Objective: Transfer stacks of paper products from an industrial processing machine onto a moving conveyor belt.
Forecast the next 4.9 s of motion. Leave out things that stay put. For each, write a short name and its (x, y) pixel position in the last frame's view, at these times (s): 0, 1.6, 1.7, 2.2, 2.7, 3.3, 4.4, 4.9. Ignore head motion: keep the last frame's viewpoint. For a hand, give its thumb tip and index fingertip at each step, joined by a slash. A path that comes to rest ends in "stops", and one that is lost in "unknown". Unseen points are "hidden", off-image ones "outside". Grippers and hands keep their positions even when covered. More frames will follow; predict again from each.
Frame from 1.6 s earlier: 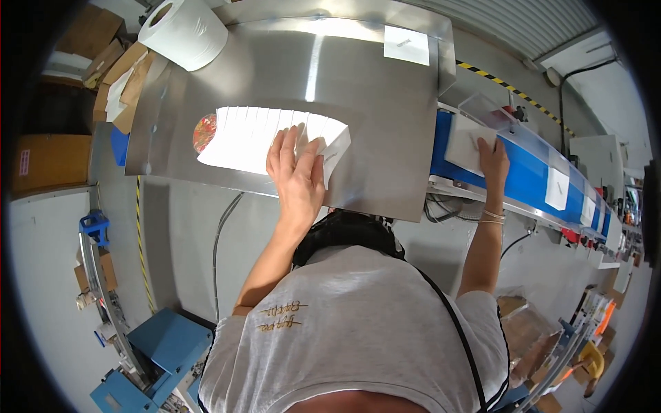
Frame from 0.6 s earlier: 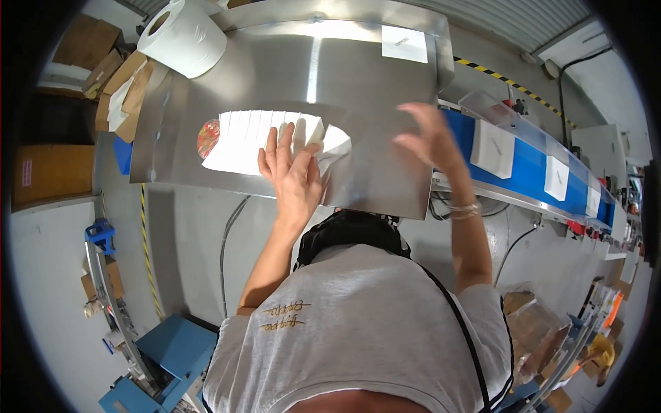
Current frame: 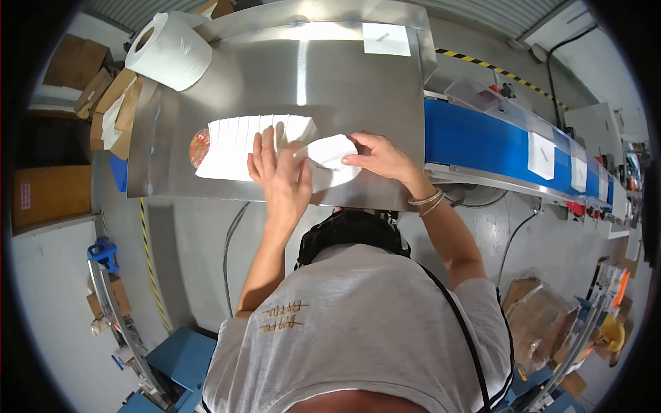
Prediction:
white napkin stack: (332, 161) (565, 173) (565, 173) (565, 173) (565, 173) (565, 173) hidden hidden
white napkin stack: hidden (277, 159) (293, 150) (437, 123) (591, 180) stops
white napkin stack: hidden hidden hidden (288, 145) (285, 144) (434, 123) (554, 161) (554, 161)
white napkin stack: hidden hidden hidden hidden hidden hidden (265, 148) (324, 141)
left hand: (301, 163)/(296, 142) (284, 164)/(289, 150) (288, 162)/(287, 145) (267, 157)/(267, 140) (272, 164)/(274, 149) (258, 157)/(257, 142) (254, 159)/(255, 144) (242, 156)/(233, 139)
right hand: (345, 165)/(343, 140) (343, 144)/(335, 113) (319, 149)/(307, 122) (452, 112)/(455, 115) (375, 124)/(374, 100) (449, 114)/(456, 113) (396, 117)/(405, 93) (336, 125)/(340, 121)

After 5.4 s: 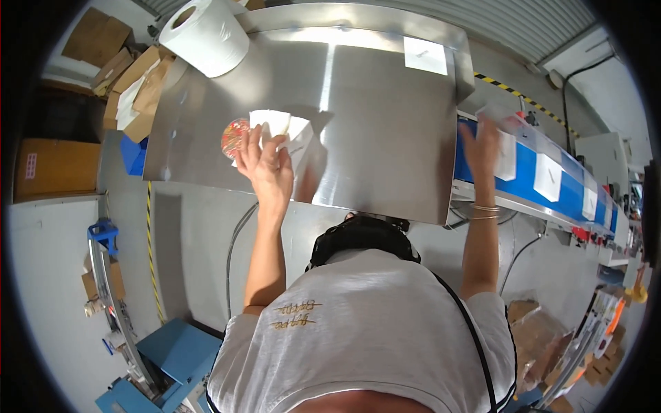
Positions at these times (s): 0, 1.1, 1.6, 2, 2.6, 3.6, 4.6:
white napkin stack: (299, 139) (489, 145) (489, 145) (489, 145) (489, 145) hidden hidden
white napkin stack: (281, 124) (283, 142) (352, 132) (506, 155) (567, 187) (567, 187) hidden
white napkin stack: (259, 121) (256, 128) (273, 136) (382, 145) (505, 194) (578, 221) hidden
left hand: (280, 153)/(282, 139) (267, 154)/(268, 140) (256, 144)/(242, 126) (328, 144)/(327, 130) (466, 164)/(464, 160) (448, 205)/(450, 200) (392, 400)/(397, 399)
right hand: (459, 128)/(478, 118) (386, 128)/(386, 104) (361, 126)/(361, 120) (513, 152)/(521, 151) (479, 171)/(477, 167) (483, 249)/(491, 250) outside

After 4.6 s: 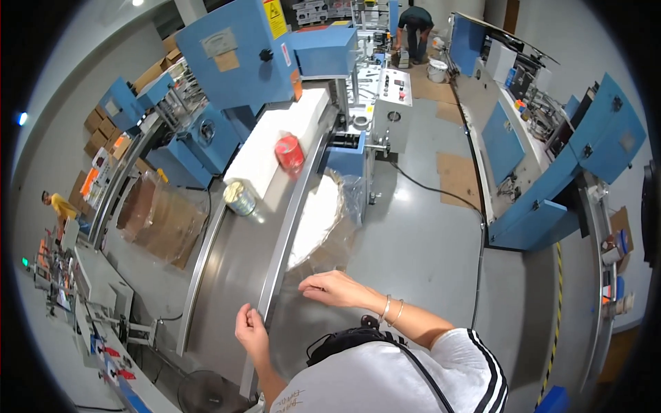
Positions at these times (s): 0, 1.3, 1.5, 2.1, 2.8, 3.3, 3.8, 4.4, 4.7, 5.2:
gold-topped can: (240, 198) (240, 198) (240, 198) (240, 198) (240, 198) (238, 196) (246, 202) (262, 207) stops
long row of white napkin stacks: (263, 148) (263, 148) (263, 148) (263, 148) (263, 148) (263, 148) (263, 148) (256, 148) (258, 156) (261, 164)
left hand: (252, 313)/(248, 308) (278, 217)/(272, 218) (285, 187)/(275, 182) (312, 165)/(294, 160) (308, 164)/(284, 153) (246, 210)/(218, 199) (260, 217)/(237, 207) (232, 197)/(243, 205) (232, 198)/(241, 207) (231, 194)/(233, 207)
right hand: (307, 297)/(301, 290) (303, 182)/(297, 180) (299, 152)/(293, 146) (315, 149)/(302, 144) (308, 153)/(319, 150) (263, 191)/(252, 179) (262, 204)/(247, 197) (266, 207)/(248, 199) (272, 176)/(264, 172) (277, 120)/(275, 118)

